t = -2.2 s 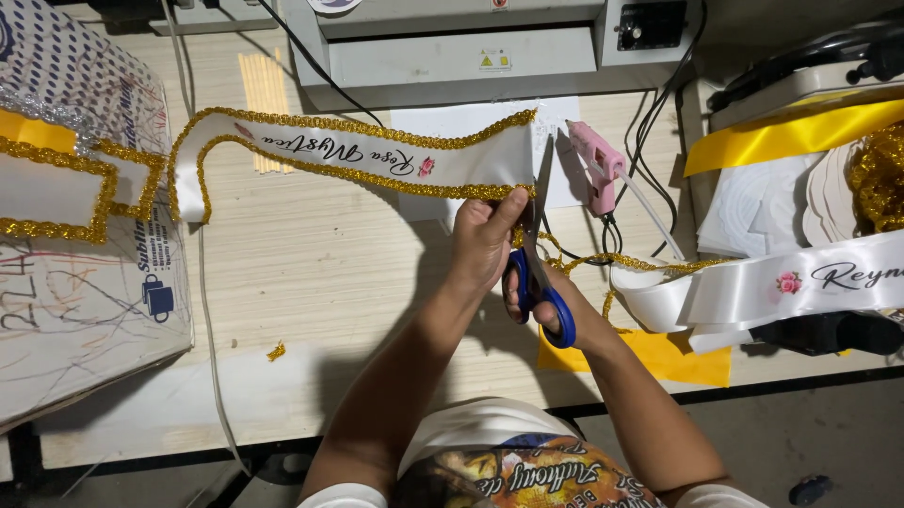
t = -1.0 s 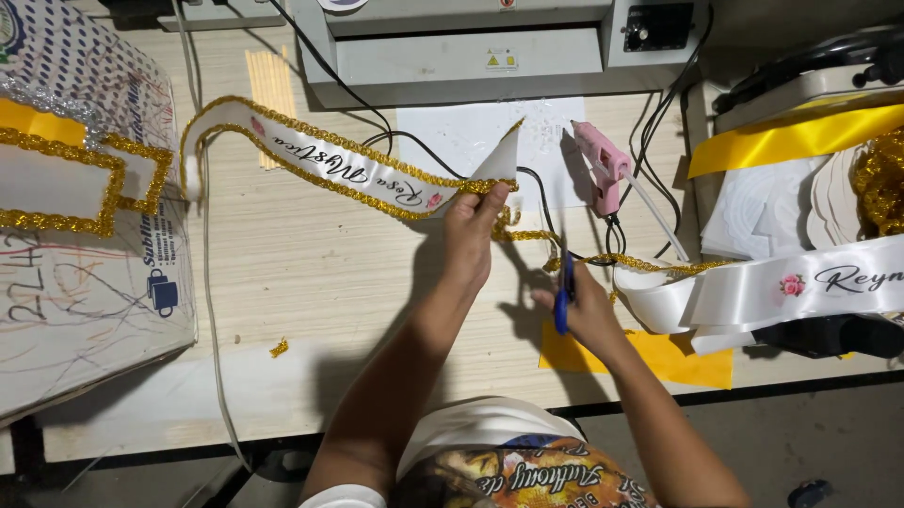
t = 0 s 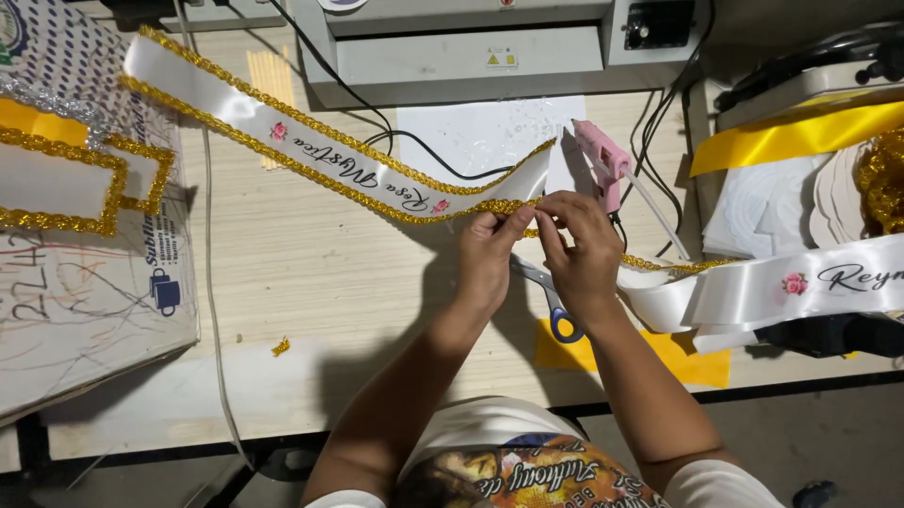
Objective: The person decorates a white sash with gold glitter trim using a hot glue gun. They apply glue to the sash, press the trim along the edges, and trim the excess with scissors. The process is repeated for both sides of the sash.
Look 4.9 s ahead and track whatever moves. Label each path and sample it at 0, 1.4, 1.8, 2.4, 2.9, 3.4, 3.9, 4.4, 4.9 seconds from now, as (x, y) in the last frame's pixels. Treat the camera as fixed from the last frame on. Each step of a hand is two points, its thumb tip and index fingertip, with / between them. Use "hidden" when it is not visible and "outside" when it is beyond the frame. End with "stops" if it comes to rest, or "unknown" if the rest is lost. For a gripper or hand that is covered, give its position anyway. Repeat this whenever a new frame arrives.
white Rosa Mystica sash with gold edges: (339, 164) (355, 172) (369, 178) (383, 210) (469, 284) (531, 306) (552, 321) stops
loose strand of gold glitter trim: (636, 262) (636, 262) (636, 262) (636, 262) (636, 262) (565, 255) (430, 267) (529, 302) (716, 286)
left hand: (523, 213)/(525, 204) (531, 220)/(529, 218) (552, 245)/(551, 257) (555, 326)/(555, 308) (474, 322)/(473, 323) (534, 197)/(534, 197) (402, 187)/(410, 182) (519, 335)/(522, 326) (666, 331)/(684, 332)
right hand: (540, 213)/(541, 201) (570, 243)/(568, 255) (568, 268)/(573, 274) (568, 238)/(543, 254) (633, 327)/(599, 294) (692, 322)/(687, 289) (527, 242)/(532, 252) (501, 284)/(519, 237) (707, 314)/(706, 286)

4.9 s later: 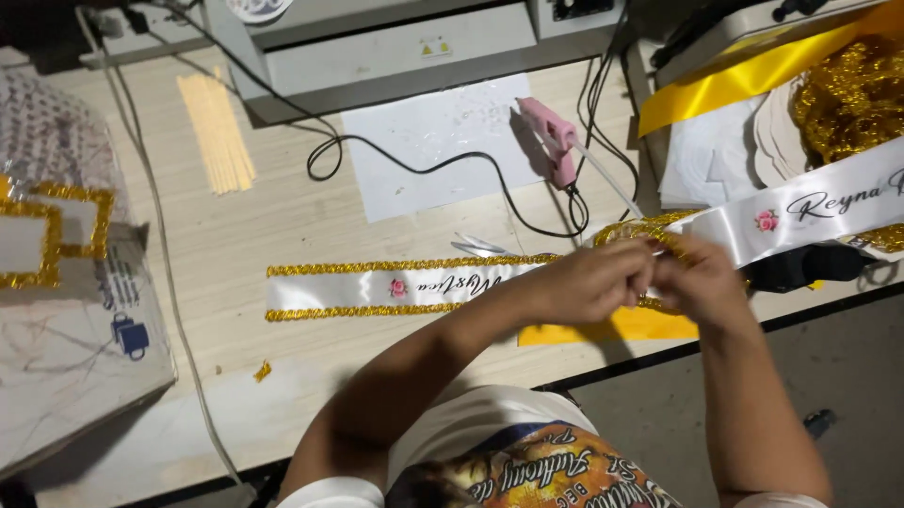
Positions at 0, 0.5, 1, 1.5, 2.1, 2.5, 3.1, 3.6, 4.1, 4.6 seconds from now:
white Rosa Mystica sash with gold edges: (483, 282) (497, 291) (472, 255) (426, 274) (466, 252) stops
loose strand of gold glitter trim: (643, 234) (823, 211) (652, 292) (552, 278) (429, 297) (431, 306) (444, 315) (354, 330) (265, 306) (433, 204)
left hand: (617, 288)/(633, 287) (590, 274)/(599, 268) (498, 221)/(504, 219) (512, 233)/(511, 227) (360, 330)/(361, 327) (296, 344)/(301, 340) (263, 352)/(272, 347) (247, 359)/(257, 351) (257, 342)/(263, 338) (302, 320)/(298, 322)
right hand: (654, 268)/(650, 241) outside/(857, 245) (654, 310)/(634, 301) (424, 328)/(410, 311) (377, 334)/(370, 312) (506, 303)/(498, 284) (514, 270)/(526, 247) (279, 329)/(283, 325) (240, 303)/(244, 298) (360, 305)/(360, 301)

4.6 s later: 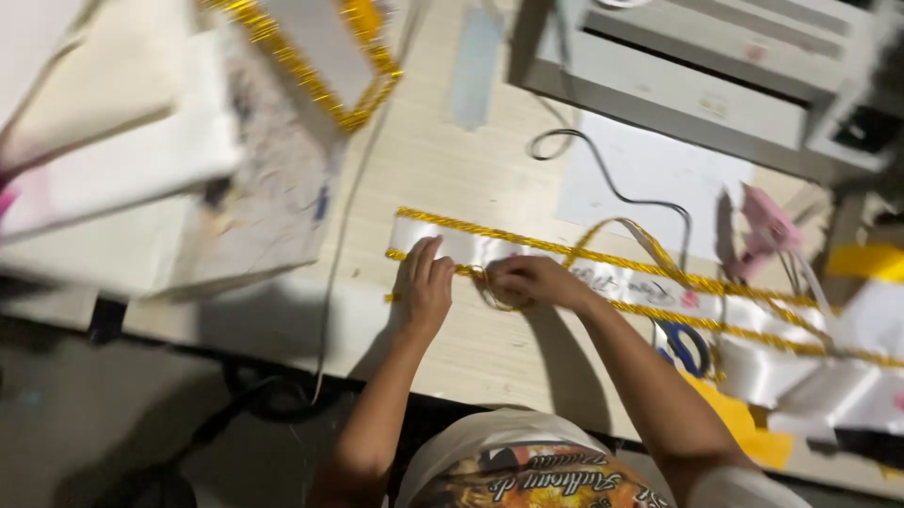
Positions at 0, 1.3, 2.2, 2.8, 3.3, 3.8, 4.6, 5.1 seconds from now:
pink hot glue gun: (767, 231) (813, 172) (438, 190) (435, 190) (433, 190) (434, 185) (440, 172) (449, 159)
loose strand of gold glitter trim: (600, 229) (579, 270) stops
left hand: (453, 265)/(448, 264) (474, 256)/(469, 251) (463, 259)/(459, 251) stops
right hand: (498, 280)/(493, 276) (783, 200)/(802, 172) (443, 203)/(449, 195) (439, 207)/(451, 196) (439, 206)/(450, 196) (438, 200)/(452, 187) (449, 185)/(459, 172) (457, 172)/(466, 163)

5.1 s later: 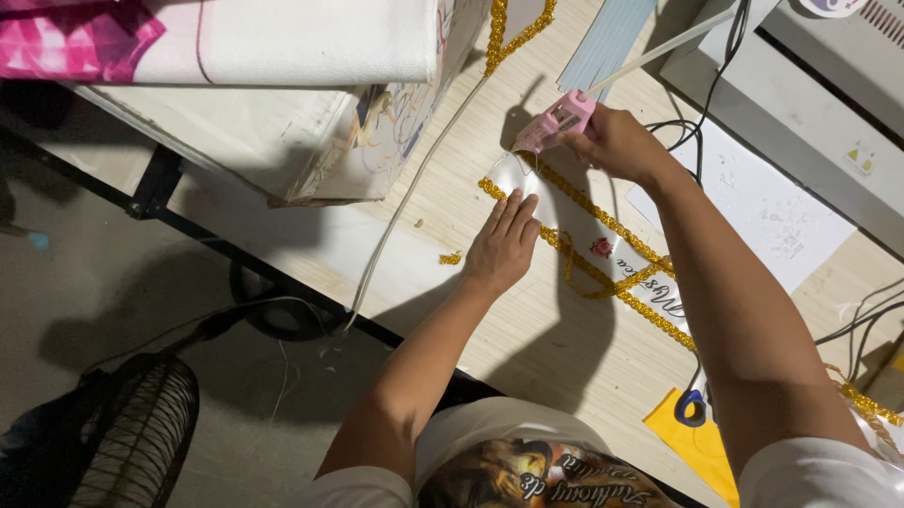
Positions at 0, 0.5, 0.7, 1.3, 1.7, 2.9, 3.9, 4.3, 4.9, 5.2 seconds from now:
pink hot glue gun: (558, 121) (564, 118) (564, 117) (560, 129) (777, 205) (819, 249) stops
loose strand of gold glitter trim: (626, 284) (626, 284) (626, 284) (626, 284) (626, 284) (681, 245) (582, 168) (574, 163) (493, 162) (494, 162)
left hand: (534, 231)/(530, 227) (535, 230)/(531, 227) (534, 231)/(531, 226) (534, 231)/(531, 225) (534, 229)/(530, 223) (524, 221)/(523, 217) (474, 176)/(473, 175) stops
right hand: (562, 138)/(571, 132) (567, 136)/(581, 135) (567, 135)/(579, 131) (566, 150)/(588, 142) (756, 221)/(764, 209) (545, 237)/(543, 222) (517, 134)/(525, 127) (508, 133)/(518, 122) stops

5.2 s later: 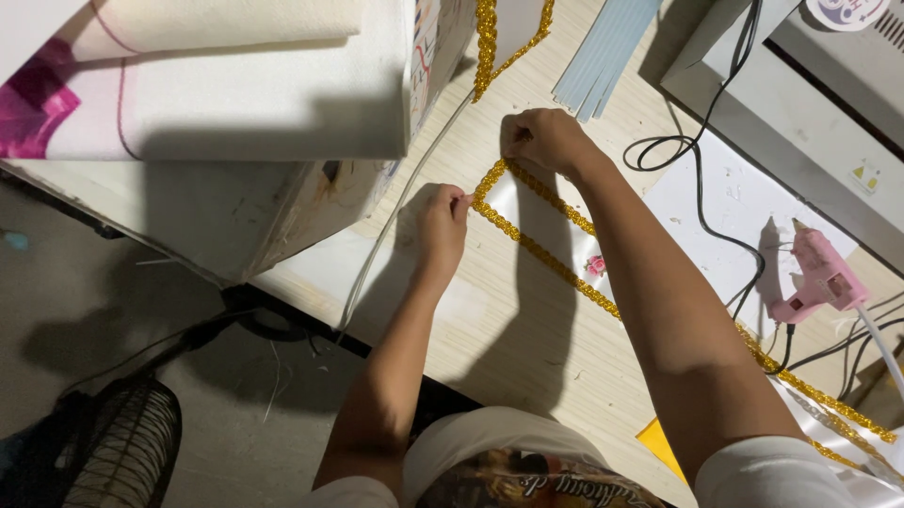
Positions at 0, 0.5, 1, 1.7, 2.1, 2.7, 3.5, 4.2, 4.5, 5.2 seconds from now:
loose strand of gold glitter trim: (490, 179) (488, 180) (485, 183) (483, 182) (625, 246) stops
left hand: (469, 197)/(462, 197) (478, 220)/(481, 202) (477, 223)/(480, 206) (477, 222)/(479, 203) (477, 222)/(479, 204) (481, 214)/(478, 199) (486, 213)/(480, 195) (486, 227)/(480, 210) stops
right hand: (511, 154)/(510, 145) (508, 155)/(506, 145) (505, 150)/(504, 121) (509, 161)/(503, 151) (508, 178)/(501, 156) (509, 178)/(503, 157) (493, 220)/(487, 181) (488, 217)/(487, 182) (512, 193)/(499, 167) (540, 163)/(523, 143)

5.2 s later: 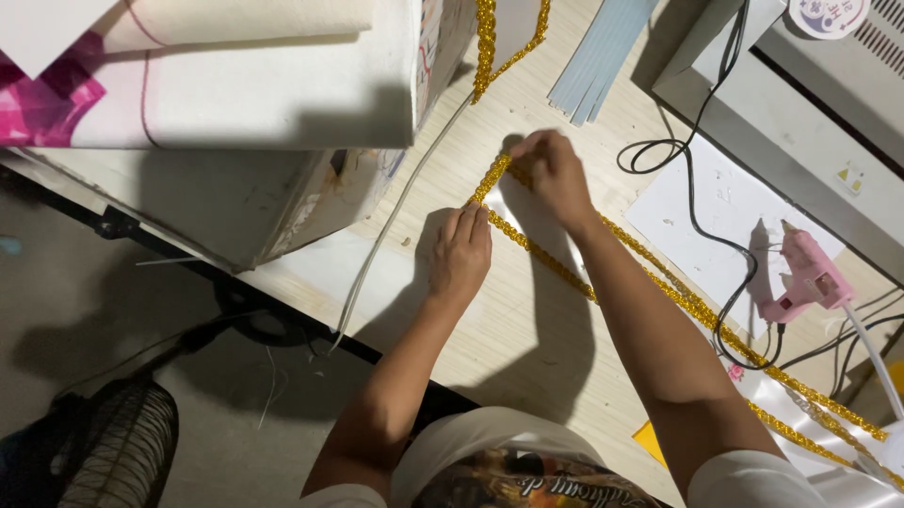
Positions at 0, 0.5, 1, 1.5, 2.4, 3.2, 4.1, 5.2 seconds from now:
left hand: (487, 225)/(481, 209) (489, 229)/(483, 209) (487, 227)/(482, 208) (485, 226)/(482, 214) (483, 223)/(479, 210) (488, 217)/(482, 195) (473, 234)/(477, 220) (471, 235)/(479, 215)
right hand: (542, 167)/(526, 147) (531, 167)/(526, 181) (517, 177)/(507, 156) (475, 199)/(508, 143) (511, 148)/(542, 112) (511, 154)/(519, 156) (496, 196)/(502, 194) (509, 175)/(510, 179)

